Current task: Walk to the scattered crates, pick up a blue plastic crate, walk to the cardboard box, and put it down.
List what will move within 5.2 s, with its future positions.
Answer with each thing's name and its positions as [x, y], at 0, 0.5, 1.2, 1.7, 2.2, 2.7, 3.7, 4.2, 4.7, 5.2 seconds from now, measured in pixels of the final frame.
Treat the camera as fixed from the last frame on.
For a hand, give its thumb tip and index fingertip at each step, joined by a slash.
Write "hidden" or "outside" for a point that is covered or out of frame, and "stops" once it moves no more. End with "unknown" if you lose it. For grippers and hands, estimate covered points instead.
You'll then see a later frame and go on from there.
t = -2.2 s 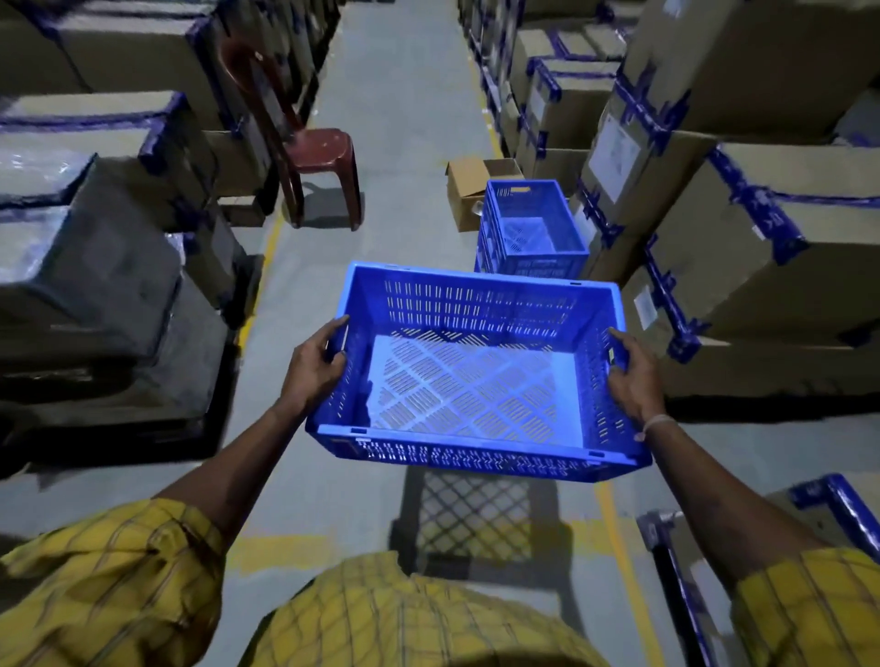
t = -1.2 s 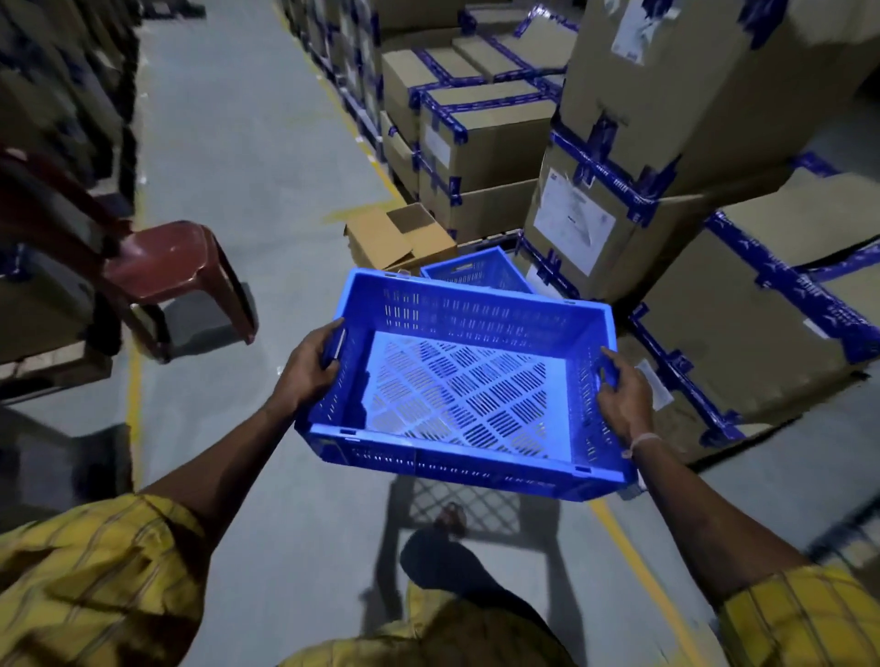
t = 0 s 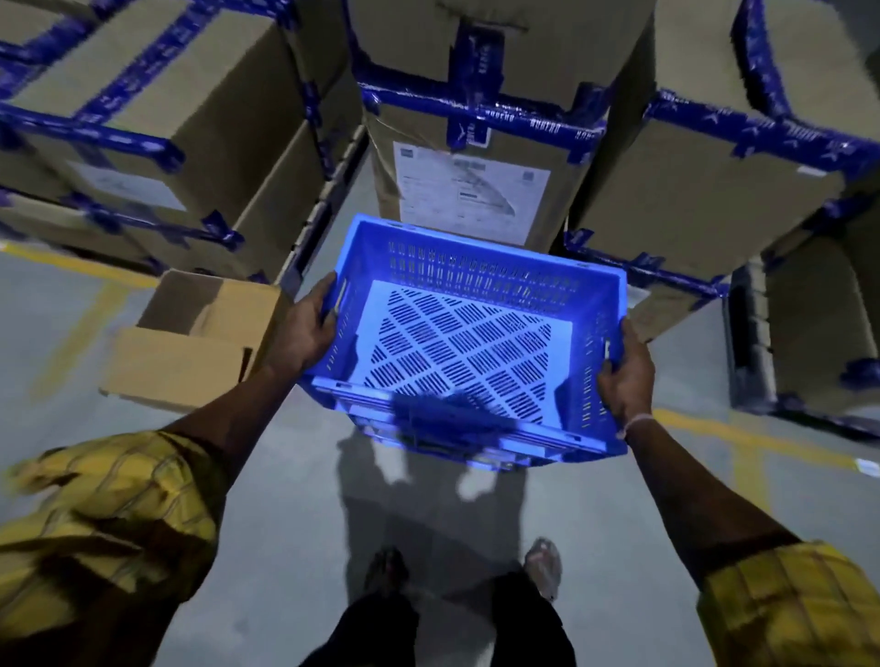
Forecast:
blue plastic crate: [465, 344] [474, 344] [483, 345] [480, 338] [469, 335] [483, 309] [483, 309] hidden hidden hidden
left hand: [333, 312]/[330, 276] [345, 306]/[346, 278] [352, 329]/[349, 288] [378, 333]/[353, 287] [385, 353]/[356, 299] [479, 431]/[478, 355] outside outside outside outside
right hand: [611, 358]/[626, 321] [593, 355]/[609, 328] [588, 380]/[612, 329] [582, 378]/[619, 335] [558, 397]/[613, 355] [650, 481]/[698, 458] outside outside outside outside

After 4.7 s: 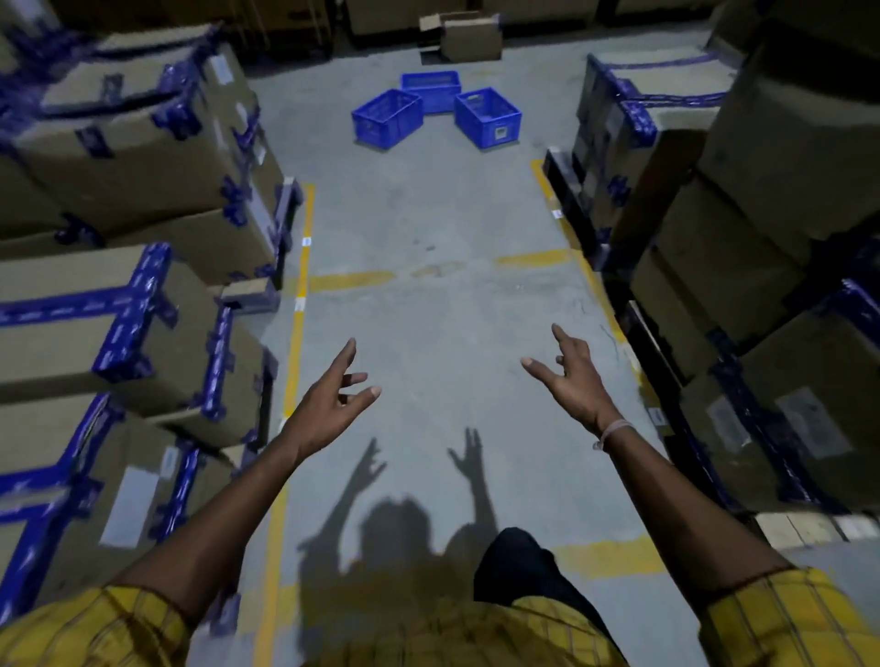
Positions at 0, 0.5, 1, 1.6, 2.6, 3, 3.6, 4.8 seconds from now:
left hand: [377, 388]/[352, 336] [396, 227]/[377, 198] [393, 155]/[377, 138] [415, 73]/[409, 63] [442, 20]/[436, 16] outside outside [472, 83]/[478, 77]
right hand: [527, 357]/[554, 326] [512, 205]/[534, 194] [488, 128]/[505, 121] [483, 75]/[497, 79] [479, 14]/[491, 18] [477, 1]/[491, 7] outside/[507, 4] [489, 96]/[502, 100]

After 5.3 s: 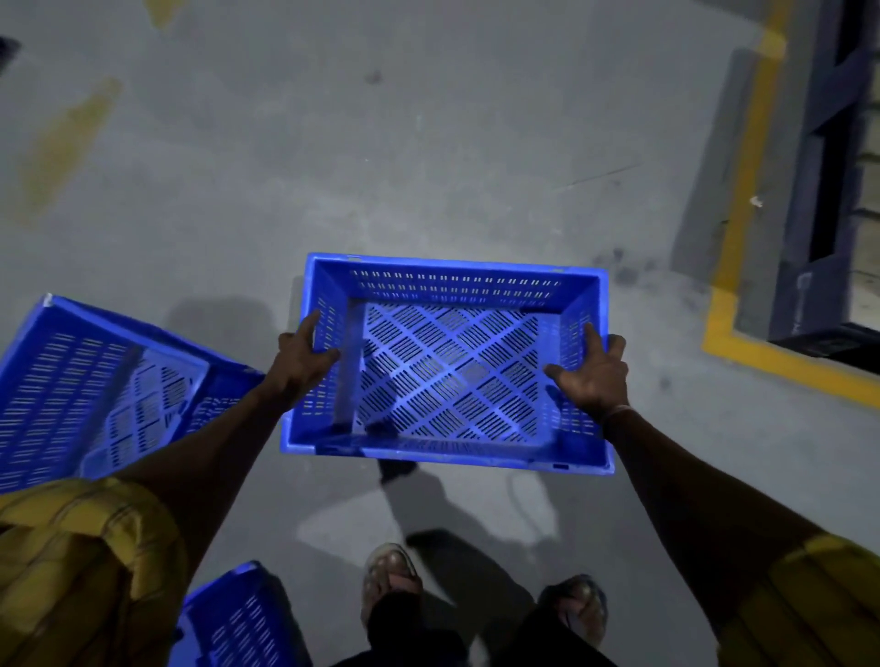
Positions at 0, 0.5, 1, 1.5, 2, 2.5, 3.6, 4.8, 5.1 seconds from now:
blue plastic crate: [451, 364] [522, 337] [835, 314] outside hidden hidden hidden hidden hidden
left hand: [334, 353]/[315, 313] [335, 299]/[326, 226] outside unknown
right hand: [546, 366]/[591, 329] [714, 344]/[779, 283] unknown

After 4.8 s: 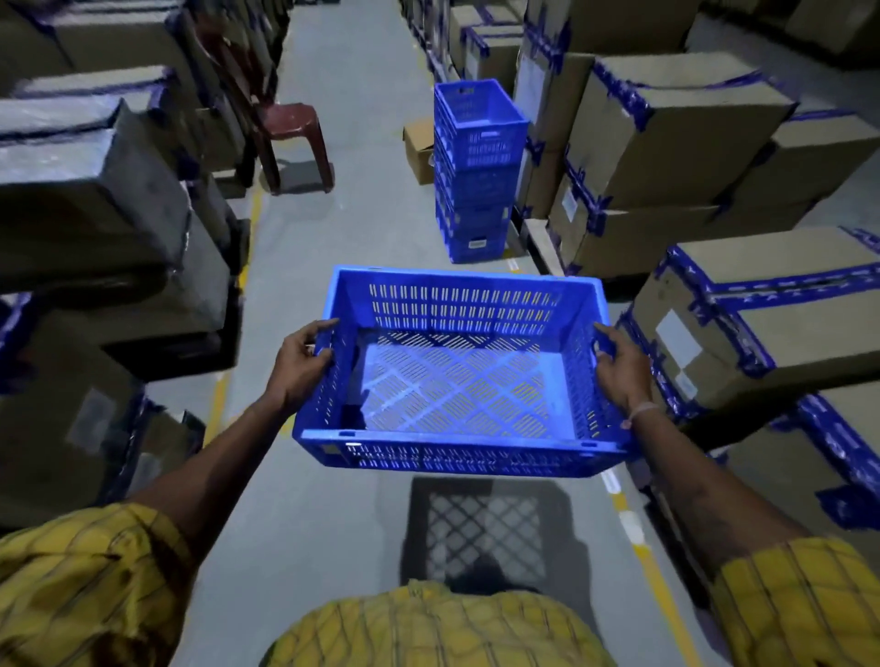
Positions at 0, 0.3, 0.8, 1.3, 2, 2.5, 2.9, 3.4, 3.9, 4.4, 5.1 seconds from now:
blue plastic crate: [463, 374] [462, 315] [452, 245] [453, 190] [480, 159] [501, 165] [513, 169] [521, 180] [527, 176] [528, 181] [529, 173]
left hand: [326, 357]/[337, 326] [343, 266]/[349, 237] [337, 150]/[343, 132] [358, 82]/[365, 66] [390, 39]/[397, 29] [421, 21]/[430, 14] [446, 22]/[457, 11] [461, 31]/[471, 27] [456, 31]/[468, 23] [456, 39]/[470, 26] [457, 43]/[468, 32]
right hand: [604, 358]/[597, 332] [581, 243]/[573, 223] [520, 148]/[516, 135] [505, 90]/[504, 81] [501, 50]/[505, 45] [499, 56]/[507, 51] [504, 59]/[517, 56] [503, 60]/[514, 61] [480, 70]/[500, 59] [481, 78]/[502, 62] [478, 56]/[497, 51]

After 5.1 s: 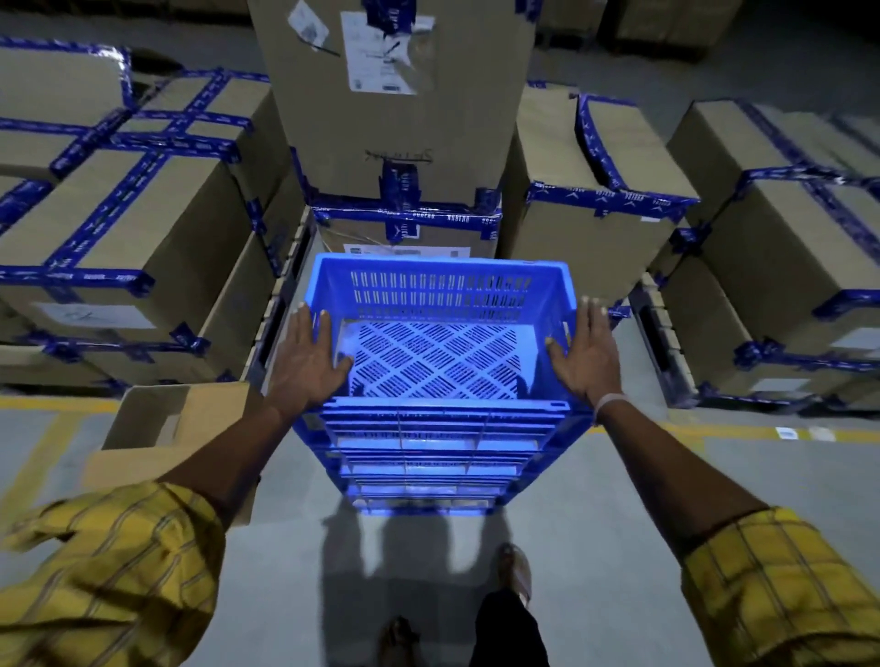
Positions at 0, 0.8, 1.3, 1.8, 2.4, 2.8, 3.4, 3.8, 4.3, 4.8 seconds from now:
blue plastic crate: [437, 344] [438, 334] [411, 331] [411, 331] hidden hidden hidden hidden hidden hidden
left hand: [349, 354]/[318, 312] [393, 380]/[369, 325] [577, 392]/[580, 331] [783, 436]/[804, 383] outside outside outside outside outside outside
right hand: [548, 343]/[585, 306] [564, 393]/[600, 357] [704, 444]/[753, 426] outside outside outside outside outside outside outside

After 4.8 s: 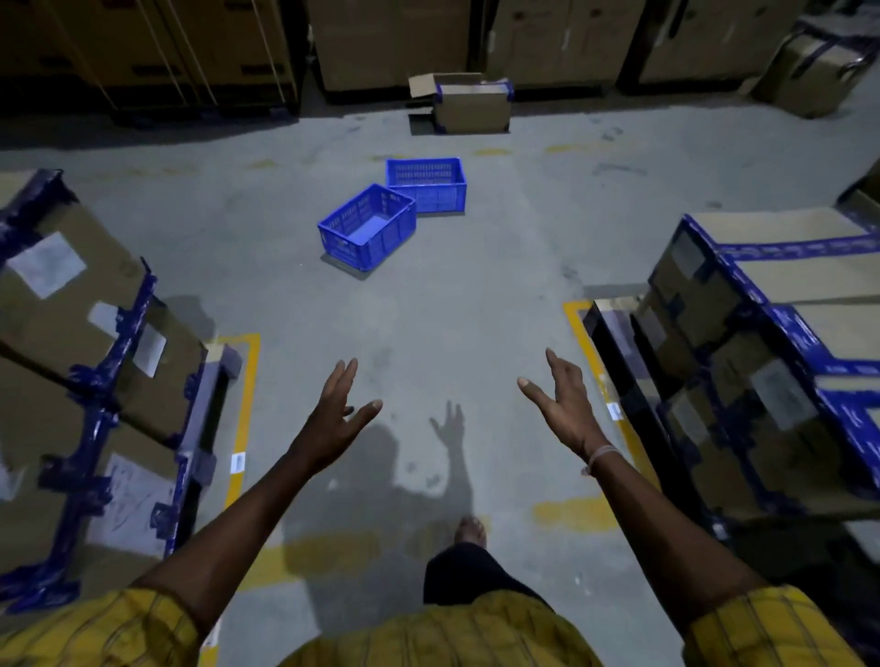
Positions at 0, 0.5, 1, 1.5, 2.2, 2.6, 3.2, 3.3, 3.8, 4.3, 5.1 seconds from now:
blue plastic crate: [426, 184] [426, 184] [426, 184] [426, 184] [426, 184] [426, 184] [426, 184] [424, 184] [430, 176] [425, 122] [399, 49]
left hand: [377, 405]/[357, 361] [401, 241]/[378, 220] [401, 155]/[384, 138] [412, 109]/[395, 98] [411, 73]/[398, 68] [407, 86]/[396, 85] [403, 164]/[393, 158] [402, 171]/[390, 164] [402, 161]/[393, 157] [385, 103]/[383, 97] [358, 33]/[351, 22]
right hand: [525, 381]/[550, 351] [503, 205]/[520, 192] [481, 128]/[498, 123] [477, 88]/[490, 87] [463, 61]/[474, 61] [449, 83]/[460, 83] [448, 160]/[458, 157] [448, 166]/[457, 163] [452, 154]/[463, 152] [462, 98]/[463, 92] [444, 16]/[435, 7]

